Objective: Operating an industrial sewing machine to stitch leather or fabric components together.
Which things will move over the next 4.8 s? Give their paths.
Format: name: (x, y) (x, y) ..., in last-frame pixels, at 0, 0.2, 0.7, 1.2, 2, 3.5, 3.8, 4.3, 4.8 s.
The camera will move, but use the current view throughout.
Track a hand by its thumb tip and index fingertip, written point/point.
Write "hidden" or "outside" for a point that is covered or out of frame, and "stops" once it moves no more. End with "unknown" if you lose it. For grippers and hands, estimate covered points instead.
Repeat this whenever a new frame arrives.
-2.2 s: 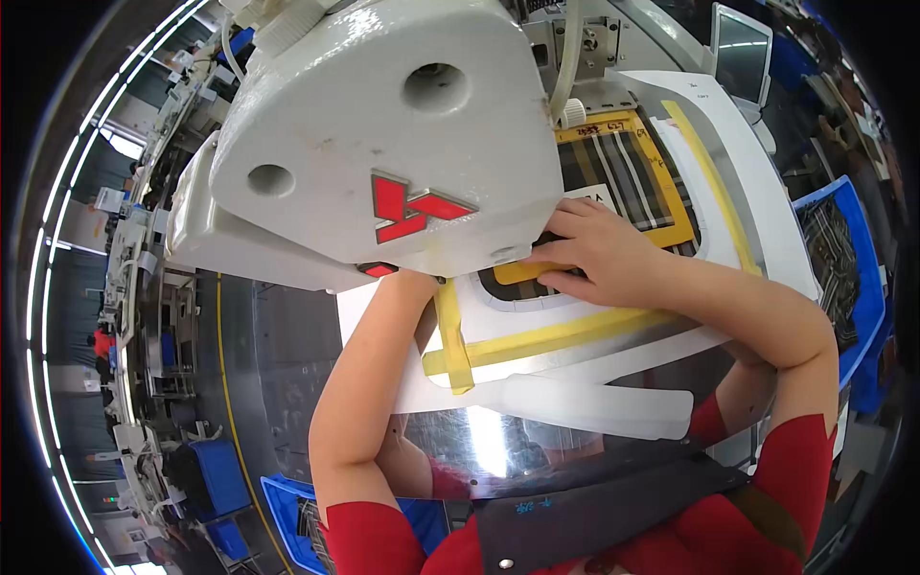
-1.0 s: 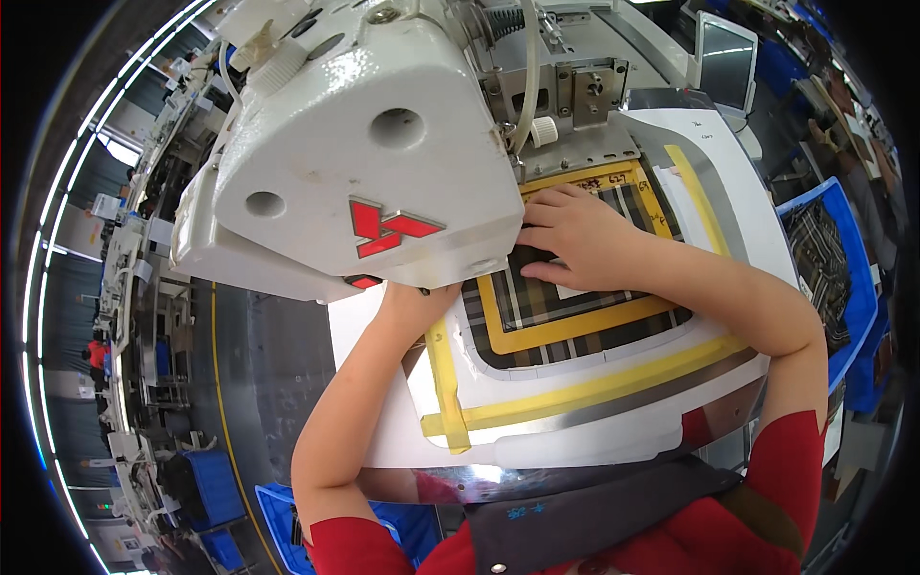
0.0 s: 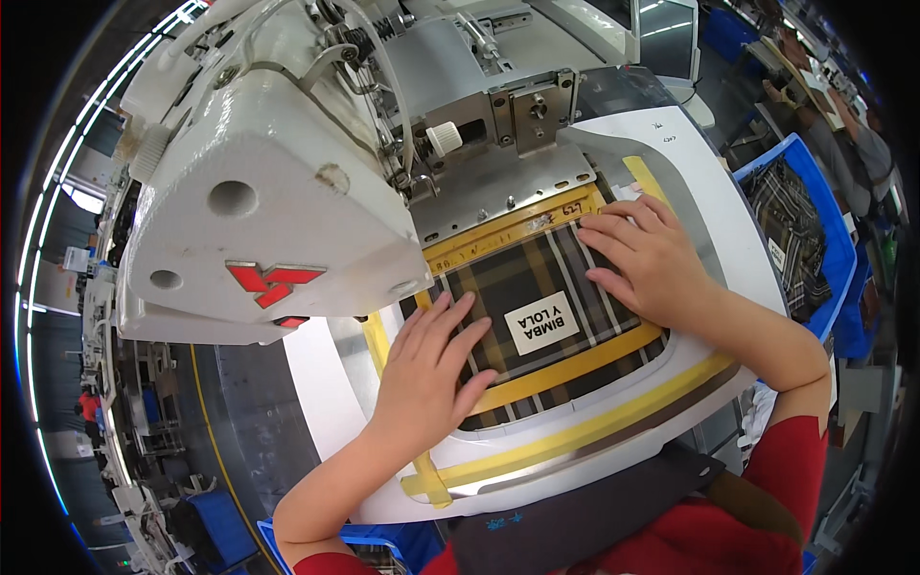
plaid fabric panel with labeled pocket: (529, 299) (531, 296) (524, 304) (518, 306) (522, 297) (509, 284) (489, 282) (363, 306) (319, 321)
left hand: (486, 370)/(482, 324) (497, 367)/(496, 314) (488, 366)/(493, 315) (481, 364)/(488, 318) (518, 344)/(511, 292) (556, 364)/(561, 328) (540, 363)/(546, 322) (459, 357)/(455, 315) (447, 319)/(431, 276)
right hand: (597, 274)/(587, 235) (601, 282)/(590, 242) (601, 281)/(589, 242) (593, 284)/(584, 246) (569, 299)/(556, 258) (606, 343)/(587, 318) (594, 334)/(569, 314) (510, 330)/(481, 307) (498, 271)/(477, 258)

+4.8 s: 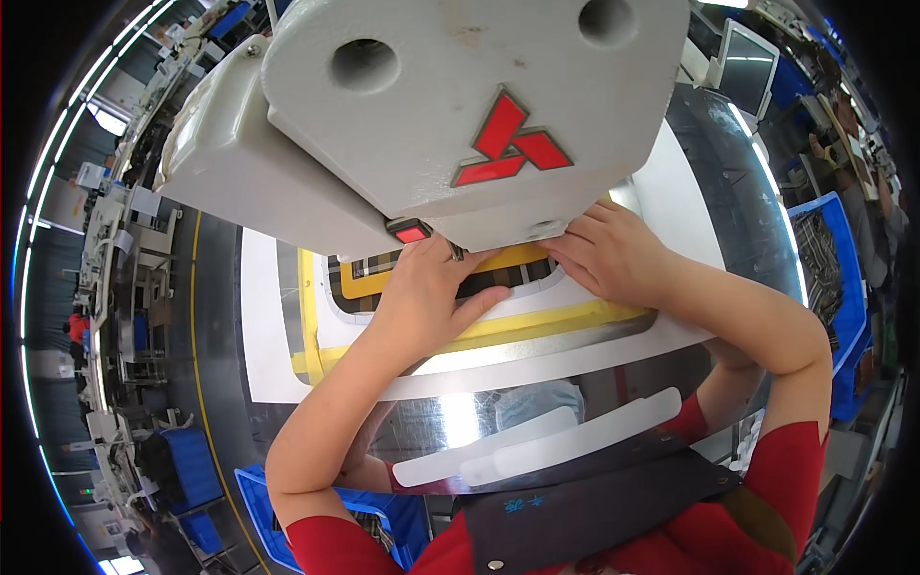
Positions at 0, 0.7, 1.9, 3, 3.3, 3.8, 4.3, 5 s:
plaid fabric panel with labeled pocket: (381, 264) (434, 240) (567, 186) (148, 375) (277, 517) (300, 552) stops
white backing strip: (474, 451) (474, 451) (474, 451) (474, 451) (474, 451) (458, 456) (447, 458) (577, 318)
left hand: (502, 294)/(493, 247) (526, 341)/(508, 263) (538, 393)/(559, 366) (159, 436)/(145, 434) (292, 525)/(276, 521) (427, 427)/(410, 422) (338, 448)/(329, 445) (544, 331)/(525, 313)
right hand: (563, 256)/(545, 238) (562, 257)/(557, 229) (673, 241)/(660, 197) (626, 382)/(616, 362) (650, 384)/(638, 374) (649, 383)/(640, 373) (641, 389)/(638, 379) (590, 320)/(593, 311)

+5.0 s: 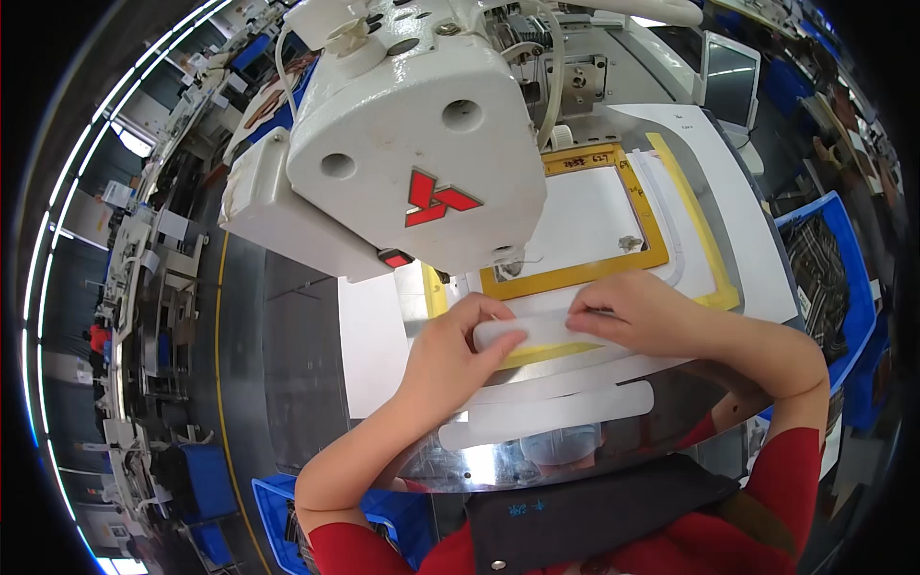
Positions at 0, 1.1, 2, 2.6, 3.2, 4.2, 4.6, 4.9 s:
white backing strip: (543, 329) (565, 253) (550, 252) (565, 253) stops
plain plaid fabric panel: hidden hidden hidden hidden (379, 466) (311, 455) (401, 401) (391, 399)
left hand: (525, 343)/(509, 328) (544, 350)/(534, 289) (549, 366)/(556, 350) (219, 455)/(221, 429) (421, 429)/(417, 425) (267, 443)/(271, 422) (385, 344)/(375, 333) (375, 327)/(354, 321)
right hand: (567, 333)/(573, 326) (618, 246)/(640, 242) (580, 278)/(566, 245) (649, 251)/(635, 232) (580, 377)/(565, 369) (558, 383)/(545, 378) (553, 396)/(528, 388) (479, 384)/(441, 382)

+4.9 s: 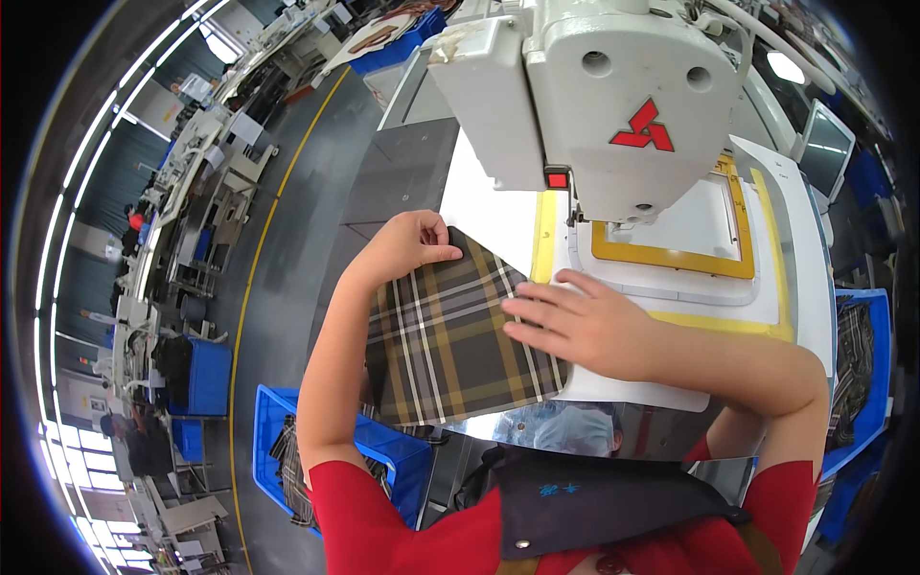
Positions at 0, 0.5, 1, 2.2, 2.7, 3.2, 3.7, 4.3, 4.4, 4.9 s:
plain plaid fabric panel: (457, 331) (461, 300) (490, 298) (644, 268) (645, 232) (679, 220) stops
plaid pocket piece with white label: hidden hidden hidden hidden hidden hidden hidden (855, 359) (855, 359) (828, 368)
left hand: (458, 258)/(437, 247) (432, 223)/(425, 221) (517, 196)/(507, 170) (548, 186)/(550, 168) (509, 195)/(510, 176) (588, 369)/(615, 326) (594, 361)/(616, 304) (585, 351)/(603, 304) (570, 346)/(586, 301) (566, 332)/(581, 297)
right hand: (553, 337)/(521, 323) (547, 328)/(511, 318) (577, 321)/(549, 303) (740, 202)/(739, 186) (723, 153)/(723, 145) (716, 345)/(719, 320) (710, 342)/(716, 315) (700, 342)/(708, 317) (711, 330)/(718, 306) (825, 372)/(831, 364)

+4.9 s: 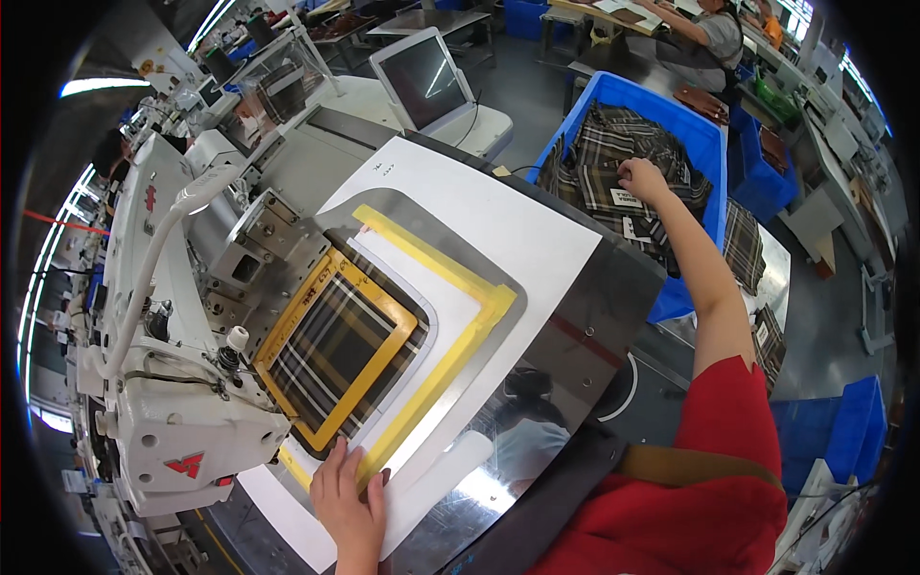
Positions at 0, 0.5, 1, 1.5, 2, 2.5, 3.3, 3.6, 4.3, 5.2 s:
plain plaid fabric panel: (333, 349) (333, 349) (333, 349) (333, 349) (333, 349) (333, 349) (333, 349) (333, 349) (342, 434) (400, 445)
plaid pocket piece with white label: (618, 184) (611, 177) (416, 370) (365, 425) (333, 353) (329, 361) (326, 341) (324, 341) (318, 339) (329, 403)
left hand: (376, 478)/(356, 453) (383, 472)/(360, 447) (422, 421)/(377, 393) (344, 427)/(330, 415) (288, 440)/(283, 423) (297, 398)/(287, 376) (312, 403)/(297, 378) (310, 404)/(296, 378) (279, 385)/(282, 354) (298, 423)/(295, 406)
right hand: (621, 187)/(620, 174) (614, 168)/(614, 155) (480, 305)/(436, 312) (378, 348)/(380, 337) (307, 325)/(309, 313) (302, 331)/(304, 323) (360, 424)/(339, 418) (359, 424)/(338, 418) (359, 410)/(347, 400) (335, 412)/(313, 392)

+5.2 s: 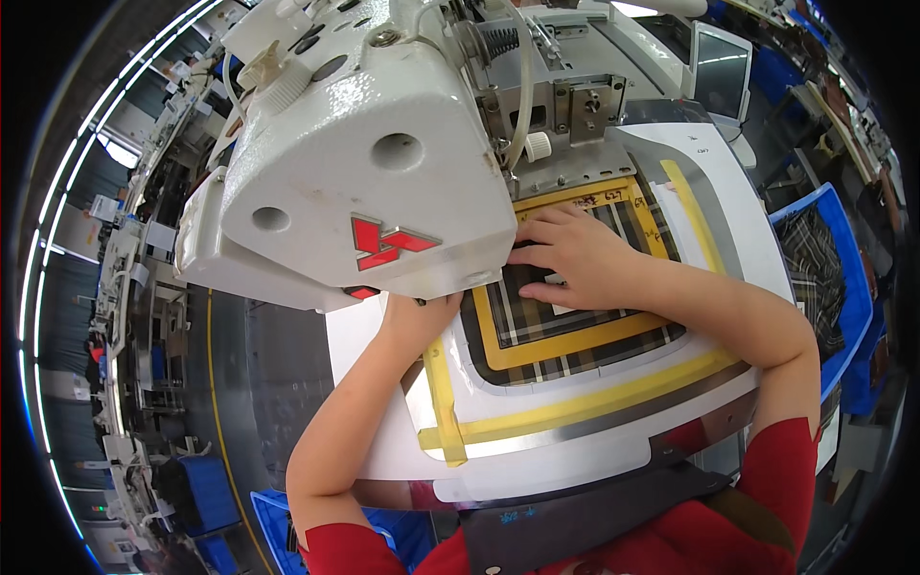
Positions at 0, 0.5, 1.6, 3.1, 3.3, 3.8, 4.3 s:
plain plaid fabric panel: (575, 362) (574, 399) (576, 409) (547, 414) (543, 414) (540, 411) (527, 406)
plaid pocket piece with white label: (543, 280) (549, 313) (574, 306) (576, 314) (574, 315) (546, 321) (543, 323)
left hand: (450, 273)/(461, 255) (450, 301)/(443, 276) (530, 366)/(539, 327) (586, 340)/(587, 297) (593, 336)/(593, 293) (595, 329)/(597, 287) (590, 319)/(601, 276)
right hand: (526, 290)/(512, 257) (531, 327)/(514, 297) (644, 298)/(636, 263) (620, 318)/(614, 278) (619, 319)/(611, 281) (637, 349)/(624, 324) (640, 365)/(625, 348)

